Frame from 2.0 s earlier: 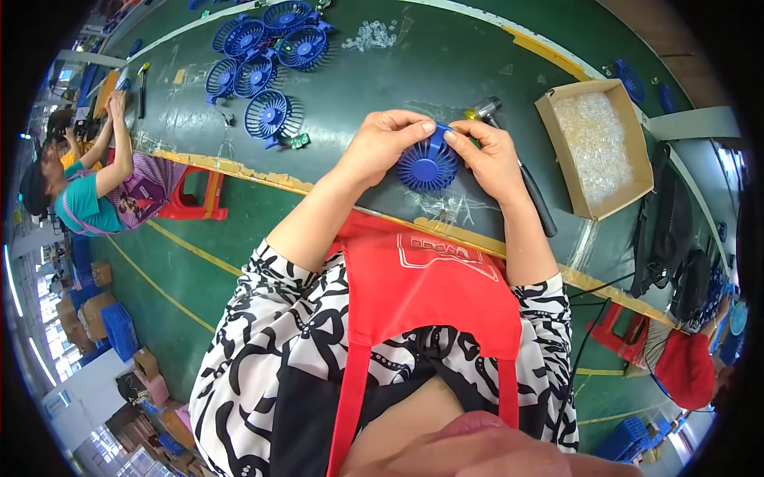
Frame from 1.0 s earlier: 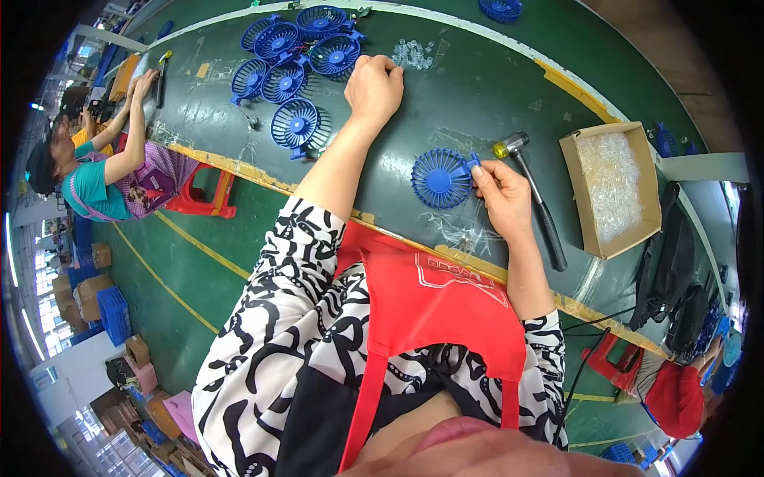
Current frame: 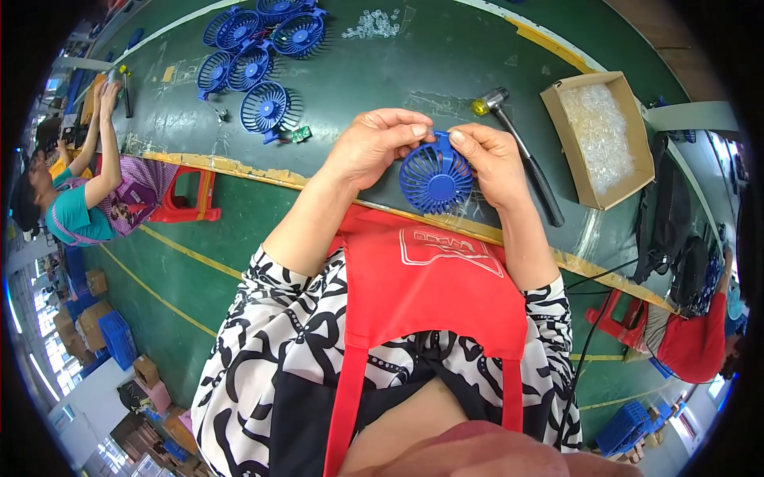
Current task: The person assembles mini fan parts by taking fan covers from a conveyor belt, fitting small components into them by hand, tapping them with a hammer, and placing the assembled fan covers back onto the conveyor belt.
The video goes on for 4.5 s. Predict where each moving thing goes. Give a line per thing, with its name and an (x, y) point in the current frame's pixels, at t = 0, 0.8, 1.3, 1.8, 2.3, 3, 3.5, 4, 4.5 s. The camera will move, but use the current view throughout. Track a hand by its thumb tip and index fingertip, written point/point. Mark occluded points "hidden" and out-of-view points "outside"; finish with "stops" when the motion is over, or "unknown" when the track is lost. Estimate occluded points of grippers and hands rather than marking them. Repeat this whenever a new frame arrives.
blue fan cover: (436, 178) (431, 160) (434, 142) (430, 28) outside stops
blue fan cover: hidden hidden hidden outside outside outside (283, 46) (411, 117) (408, 112)
blue fan cover: hidden hidden hidden outside outside outside (172, 107) stops
left hand: (421, 126)/(428, 121) (415, 123)/(422, 117) (417, 120)/(423, 114) (421, 23)/(414, 22) outside outside (271, 52)/(274, 52) (387, 135)/(367, 124) (415, 159)/(421, 128)
right hand: (451, 135)/(442, 140) (437, 125)/(432, 132) (431, 116)/(428, 125) (443, 104)/(447, 87) (438, 120)/(438, 105) (443, 115)/(438, 103) (451, 108)/(445, 97) (475, 101)/(466, 97) (430, 166)/(441, 157)

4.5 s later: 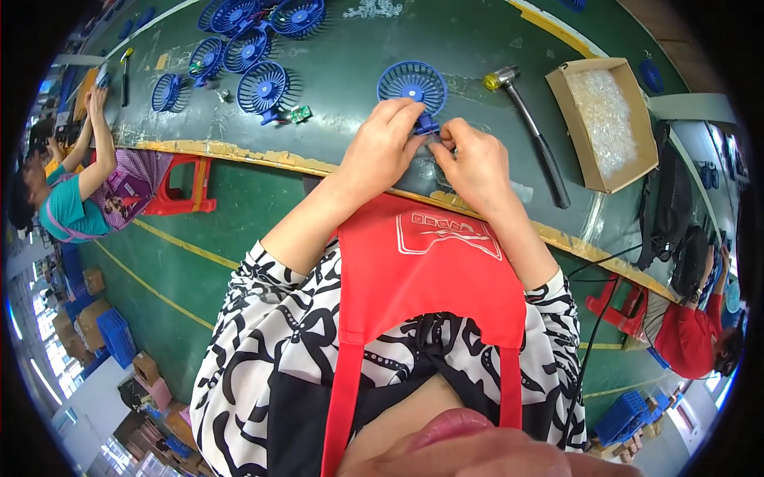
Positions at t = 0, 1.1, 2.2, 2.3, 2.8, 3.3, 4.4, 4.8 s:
blue fan cover: (412, 91) (428, 132) (433, 120) (430, 114) (427, 117) (424, 122) (436, 137) (437, 139)
hammer with yellow tip and black handle: (534, 135) (534, 135) (531, 134) (523, 130) (571, 121) (516, 126) (527, 138) (527, 138)
left hand: (419, 138)/(425, 105) (430, 116)/(430, 106) (452, 95)/(428, 67) (454, 133)/(420, 73) (448, 144)/(410, 78) (443, 146)/(413, 86) (346, 14)/(345, 15) (360, 45)/(353, 46)
right hand: (435, 145)/(446, 135) (450, 124)/(449, 116) (528, 131)/(535, 131) (521, 134)/(529, 129) (542, 116)/(554, 91) (514, 123)/(516, 109) (465, 118)/(462, 116) (466, 118)/(463, 117)

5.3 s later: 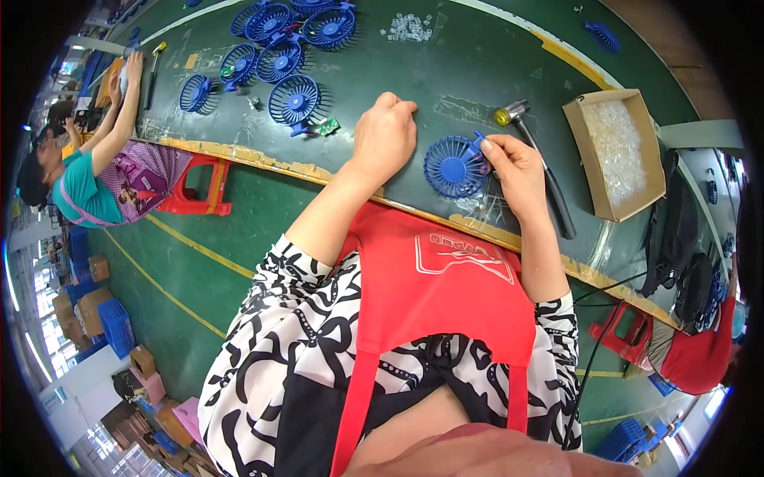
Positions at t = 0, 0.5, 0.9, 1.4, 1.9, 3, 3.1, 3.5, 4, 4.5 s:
blue fan cover: (455, 166) (459, 189) (468, 200) (472, 198) (458, 132) (535, 10) stops
left hand: (408, 114)/(412, 108) (411, 121)/(413, 114) (445, 149)/(453, 143) (452, 158)/(458, 153) (445, 115)/(434, 127) (329, 1)/(323, 8) outside (347, 4)/outside (353, 13)/(353, 10) (437, 8)/outside
right hand: (482, 145)/(478, 145) (474, 158)/(469, 160) (473, 158)/(465, 165) (469, 160)/(462, 165) (492, 129)/(475, 128) (510, 135)/(492, 127) (515, 133)/(497, 123) (517, 113)/(501, 107) (527, 122)/(511, 116) (540, 120)/(523, 116)

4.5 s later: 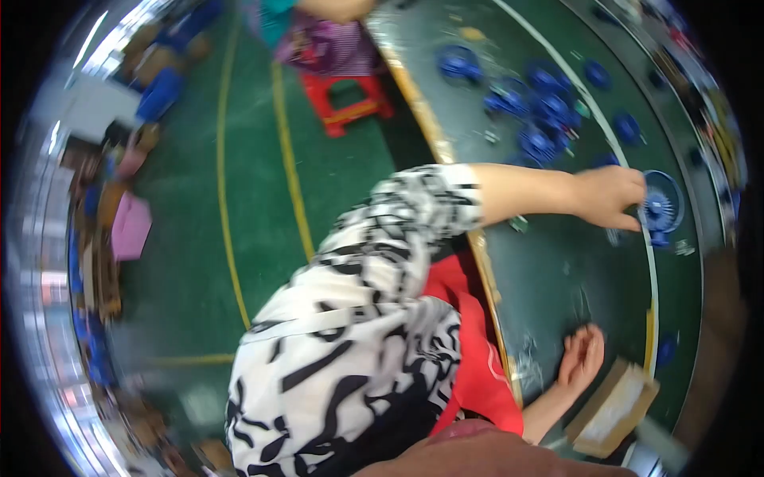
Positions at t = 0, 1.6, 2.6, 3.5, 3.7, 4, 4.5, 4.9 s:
blue fan cover: (658, 200) (569, 303) (579, 301) (540, 340) (537, 340) (543, 326) (547, 317) (550, 320)
blue fan cover: hidden hidden hidden (658, 248) (658, 248) (658, 248) (658, 248) (665, 280)
left hand: (630, 230)/(634, 209) (538, 322)/(561, 311) (548, 318)/(569, 311) (558, 316)/(552, 324) (555, 319)/(549, 325) (565, 310)/(559, 308) (648, 279)/(662, 270) (653, 291)/(653, 281)
right hand: (596, 341)/(590, 328) (541, 333)/(537, 331) (549, 331)/(547, 327) (554, 347)/(557, 344) (553, 341)/(555, 340) (558, 321)/(555, 320) stops

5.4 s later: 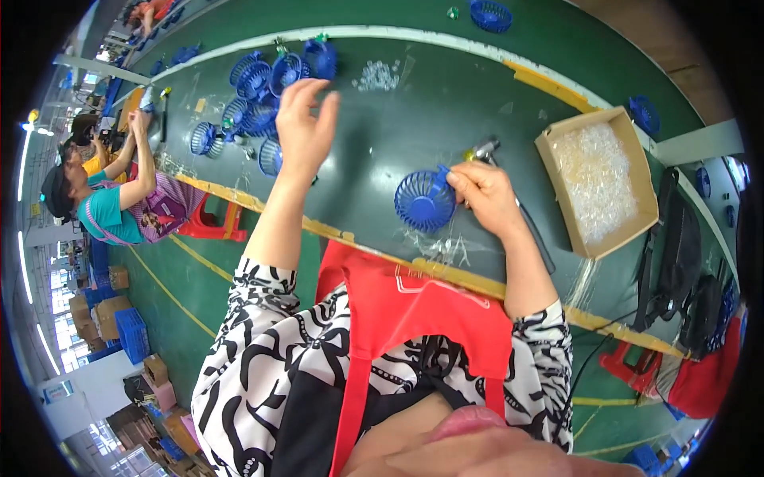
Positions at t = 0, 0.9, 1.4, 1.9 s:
blue fan cover: (425, 199) (429, 226) (430, 202) (435, 202)
hammer with yellow tip and black handle: (519, 205) (519, 205) (512, 196) (475, 212)
left hand: (338, 96)/(330, 86) (441, 185)/(447, 188) (439, 172)/(427, 156) (445, 233)/(416, 165)
right hand: (449, 178)/(447, 181) (464, 205)/(463, 201) (508, 193)/(518, 191) (479, 213)/(483, 193)

